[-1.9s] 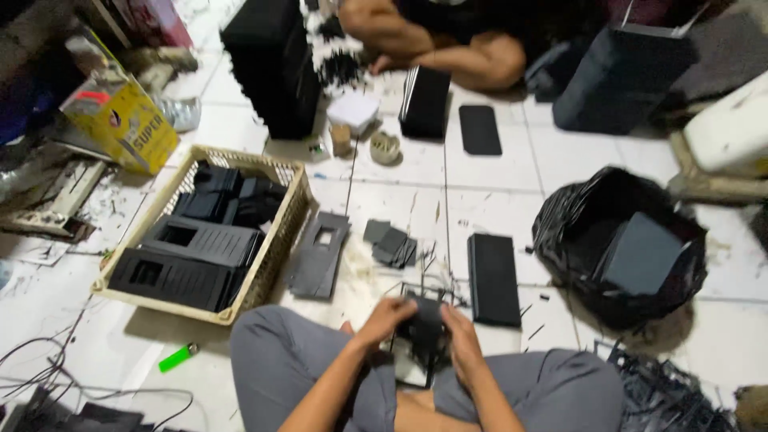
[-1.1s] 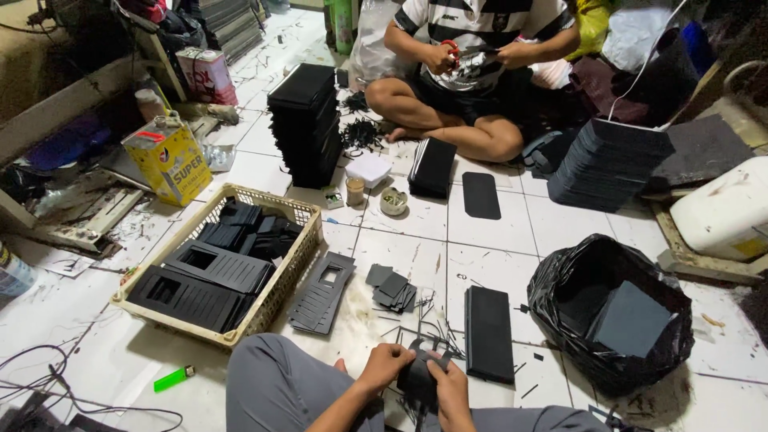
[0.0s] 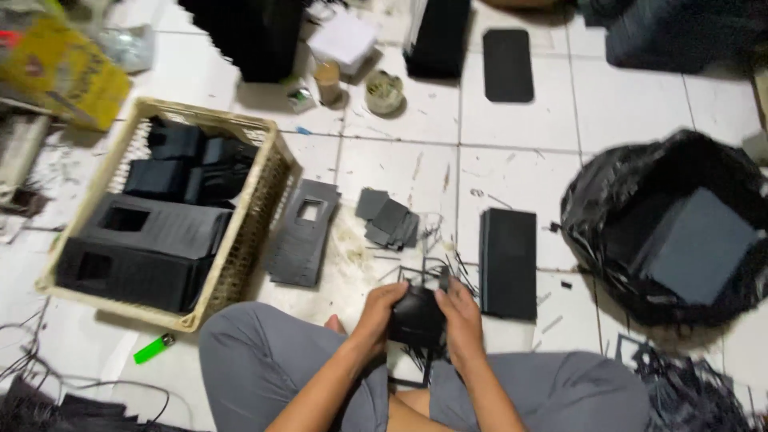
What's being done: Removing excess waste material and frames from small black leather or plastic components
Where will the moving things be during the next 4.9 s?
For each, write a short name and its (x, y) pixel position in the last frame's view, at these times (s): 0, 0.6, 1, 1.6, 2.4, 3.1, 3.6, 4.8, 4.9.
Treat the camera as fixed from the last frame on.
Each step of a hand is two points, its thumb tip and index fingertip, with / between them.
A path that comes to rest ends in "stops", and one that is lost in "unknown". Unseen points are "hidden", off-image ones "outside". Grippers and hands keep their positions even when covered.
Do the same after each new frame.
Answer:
left hand: (403, 288)/(413, 296) (418, 283)/(421, 301) (395, 277)/(403, 282) (426, 303)/(423, 297) (425, 303)/(420, 299) (421, 293)/(419, 296) (435, 310)/(431, 307) (428, 313)/(421, 311) (423, 313)/(421, 307)
right hand: (440, 298)/(445, 278) (433, 296)/(431, 290) (470, 300)/(463, 290) (437, 314)/(436, 304) (427, 306)/(426, 311) (432, 311)/(430, 308) (437, 309)/(437, 317) (434, 316)/(433, 313) (433, 317)/(434, 310)

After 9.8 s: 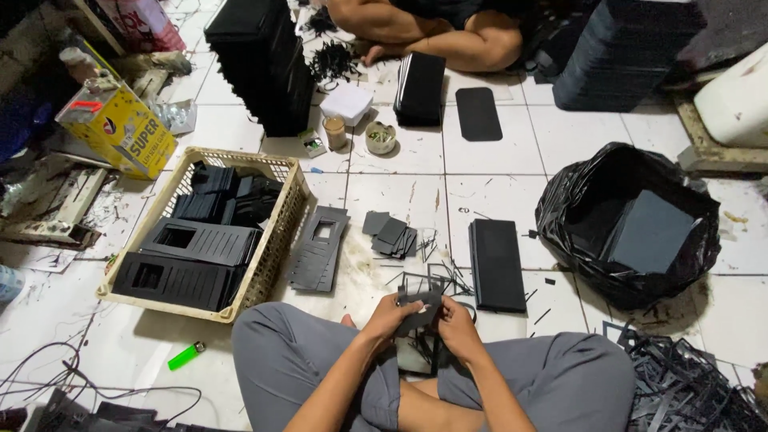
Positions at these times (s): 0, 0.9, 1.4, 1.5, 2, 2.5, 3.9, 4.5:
left hand: (418, 307)/(420, 306) (417, 291)/(417, 289) (423, 300)/(419, 303) (423, 299)/(420, 300) (419, 294)/(415, 293) (418, 296)/(413, 296) (423, 305)/(417, 315) (423, 299)/(419, 301)
right hand: (428, 318)/(422, 302) (450, 294)/(437, 292) (432, 304)/(431, 301) (433, 302)/(432, 302) (433, 299)/(434, 291) (446, 297)/(436, 288) (441, 311)/(431, 306) (434, 305)/(434, 295)

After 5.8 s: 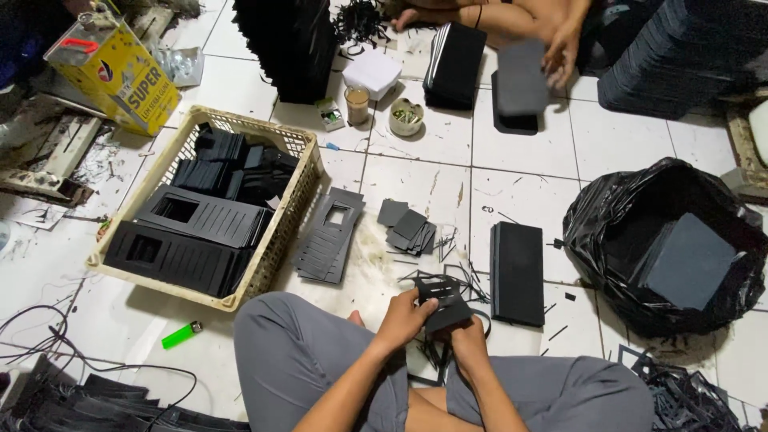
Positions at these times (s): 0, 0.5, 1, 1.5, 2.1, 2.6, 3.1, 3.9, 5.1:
left hand: (432, 305)/(430, 301) (428, 296)/(422, 305) (430, 288)/(424, 297) (442, 301)/(433, 307) (442, 297)/(438, 299) (449, 305)/(443, 303) (440, 294)/(436, 291) (443, 297)/(434, 296) (446, 302)/(436, 303)
right hand: (452, 321)/(444, 320) (453, 327)/(443, 315) (465, 310)/(455, 298) (459, 302)/(459, 295) (456, 307)/(454, 296) (451, 308)/(449, 306) (455, 299)/(461, 287) (445, 311)/(446, 296) (450, 304)/(447, 306)

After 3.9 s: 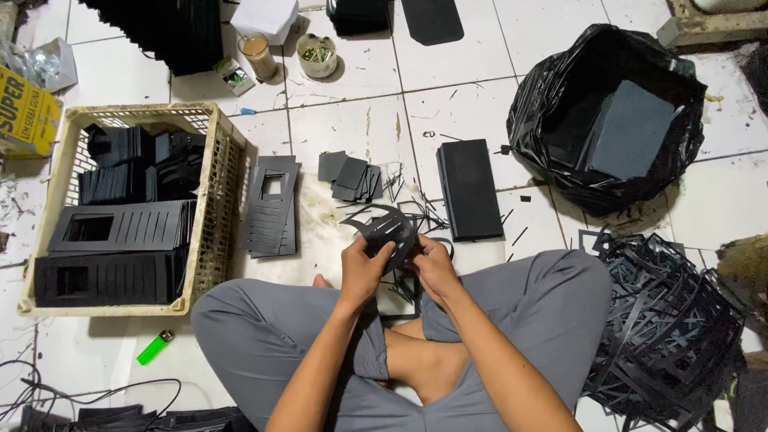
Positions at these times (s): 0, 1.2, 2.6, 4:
black slotted leather panel: (390, 238) (390, 235) (386, 237) (271, 228)
left hand: (393, 242)/(385, 244) (398, 247)/(390, 249) (387, 249)/(388, 250) (249, 239)/(237, 212)
right hand: (400, 255)/(398, 240) (402, 248)/(402, 250) (412, 252)/(403, 238) (298, 233)/(304, 203)

